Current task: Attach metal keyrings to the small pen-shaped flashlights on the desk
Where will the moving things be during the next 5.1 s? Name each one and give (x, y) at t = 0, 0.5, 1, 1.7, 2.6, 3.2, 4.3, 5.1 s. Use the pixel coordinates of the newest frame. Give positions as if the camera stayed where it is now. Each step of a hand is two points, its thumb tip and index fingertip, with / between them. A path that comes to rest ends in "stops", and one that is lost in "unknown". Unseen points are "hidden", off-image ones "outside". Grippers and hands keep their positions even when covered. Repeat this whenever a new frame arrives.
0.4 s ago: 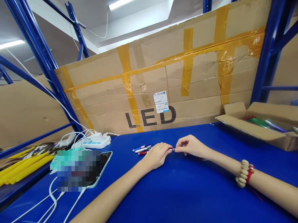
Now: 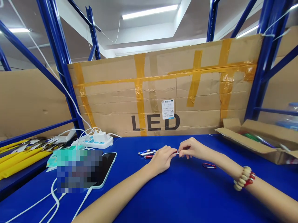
red pen-shaped flashlight: (174, 152) (173, 153) (173, 150) (170, 148) (170, 152) (169, 152) (170, 152) (172, 146)
dark red pen-shaped flashlight: (209, 165) (209, 165) (209, 165) (198, 163) (182, 158) (179, 155) (177, 156) hidden
left hand: (175, 154)/(177, 155) (174, 154)/(177, 152) (174, 152)/(177, 150) (173, 150)/(174, 150) (175, 154)/(172, 150) (174, 153)/(171, 157) (170, 153)/(171, 155) (174, 152)/(174, 152)
right hand: (177, 154)/(180, 157) (175, 153)/(181, 162) (178, 145)/(180, 154) (208, 168)/(199, 165) (180, 160)/(180, 160) (176, 158)/(176, 158) (175, 158)/(175, 158) (177, 148)/(173, 144)

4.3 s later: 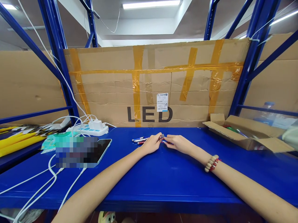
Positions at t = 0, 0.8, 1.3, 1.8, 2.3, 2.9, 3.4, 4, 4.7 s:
red pen-shaped flashlight: (161, 138) (163, 133) (162, 133) (163, 134) (167, 140) (166, 142) (161, 143) (169, 142) (170, 143)
red pen-shaped flashlight: (141, 142) (141, 142) (141, 142) (141, 142) (141, 142) (141, 142) (145, 142) (151, 141) (138, 135)
white pen-shaped flashlight: (141, 141) (141, 141) (141, 141) (141, 141) (141, 141) (141, 141) (141, 141) (148, 142) hidden
blue pen-shaped flashlight: (138, 139) (138, 139) (138, 139) (138, 139) (138, 139) (138, 139) (138, 139) (148, 139) (137, 138)
left hand: (161, 139)/(162, 141) (164, 138)/(165, 139) (164, 136)/(163, 140) (163, 138)/(162, 137) (162, 143)/(162, 143) (162, 145)/(161, 144) (156, 144)/(155, 144) (153, 143)/(151, 134) (138, 134)/(137, 131)
right hand: (165, 143)/(165, 144) (167, 134)/(164, 131) (166, 134)/(163, 132) (167, 136)/(163, 133) (166, 141)/(162, 141) (164, 142)/(164, 145) stops

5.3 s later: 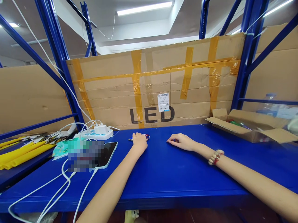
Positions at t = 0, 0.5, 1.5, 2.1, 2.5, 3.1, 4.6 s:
red pen-shaped flashlight: (174, 141) (173, 141) (170, 137) (172, 139) (171, 139) (170, 139) (180, 134)
red pen-shaped flashlight: (145, 136) (138, 138) (138, 138) (138, 138) (138, 138) (138, 138) hidden
left hand: (146, 141)/(143, 139) (167, 143)/(164, 146) (163, 135)/(163, 139) (150, 127)/(155, 134) (153, 129)/(157, 135) (154, 129)/(158, 135) (141, 137)/(140, 134)
right hand: (169, 141)/(167, 143) (167, 142)/(167, 145) (165, 140)/(164, 141) (165, 141)/(165, 141) (166, 141)/(165, 142) (166, 140)/(164, 140) (184, 134)/(178, 133)

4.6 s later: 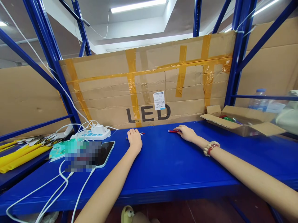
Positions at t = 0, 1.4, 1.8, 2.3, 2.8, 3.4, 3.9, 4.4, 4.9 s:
red pen-shaped flashlight: hidden (160, 141) (162, 140) (161, 137) (166, 136) stops
left hand: (138, 136)/(137, 133) (160, 141)/(156, 141) (161, 140)/(159, 139) (162, 138)/(159, 137) (153, 131)/(154, 131) (152, 135)/(154, 131) (154, 133)/(154, 130) stops
right hand: (179, 131)/(174, 130) (164, 140)/(163, 140) (163, 140)/(163, 141) (161, 136)/(163, 141) (163, 138)/(163, 140) (163, 135)/(162, 138) stops

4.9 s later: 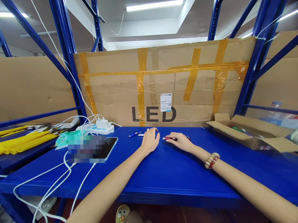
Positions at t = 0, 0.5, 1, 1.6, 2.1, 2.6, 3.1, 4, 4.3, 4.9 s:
left hand: (158, 133)/(158, 133) (159, 133)/(160, 135) (161, 134)/(161, 135) (160, 134)/(161, 136) (160, 134)/(161, 135) (160, 134)/(160, 136) (152, 128)/(157, 130) stops

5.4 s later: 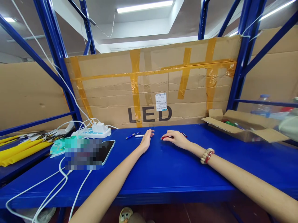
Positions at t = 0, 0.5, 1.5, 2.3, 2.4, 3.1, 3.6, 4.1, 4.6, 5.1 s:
red pen-shaped flashlight: (167, 138) (174, 144) (176, 133) (180, 136) stops
white pen-shaped flashlight: (140, 136) (145, 135) (161, 142) (160, 139) (163, 139) (166, 139) (171, 133) (173, 133) (183, 138) (183, 138)
blue pen-shaped flashlight: (131, 136) (131, 136) (131, 136) (131, 136) (131, 136) (131, 136) (137, 136) (143, 135) (161, 140) (168, 137)
left hand: (149, 129)/(155, 132) (144, 134)/(145, 132) (160, 143)/(157, 142) (163, 140)/(160, 140) (163, 141)/(160, 140) (154, 132)/(155, 135) (137, 136)/(137, 134) (142, 138)/(143, 136) (163, 141)/(163, 141) (153, 132)/(154, 131)
right hand: (162, 138)/(161, 139) (169, 136)/(170, 139) (180, 132)/(178, 131) (162, 139)/(162, 143) (162, 141)/(163, 144) (163, 140)/(162, 141) (171, 132)/(171, 138) (172, 136)/(169, 132) (162, 143)/(165, 146) (164, 139)/(162, 138)

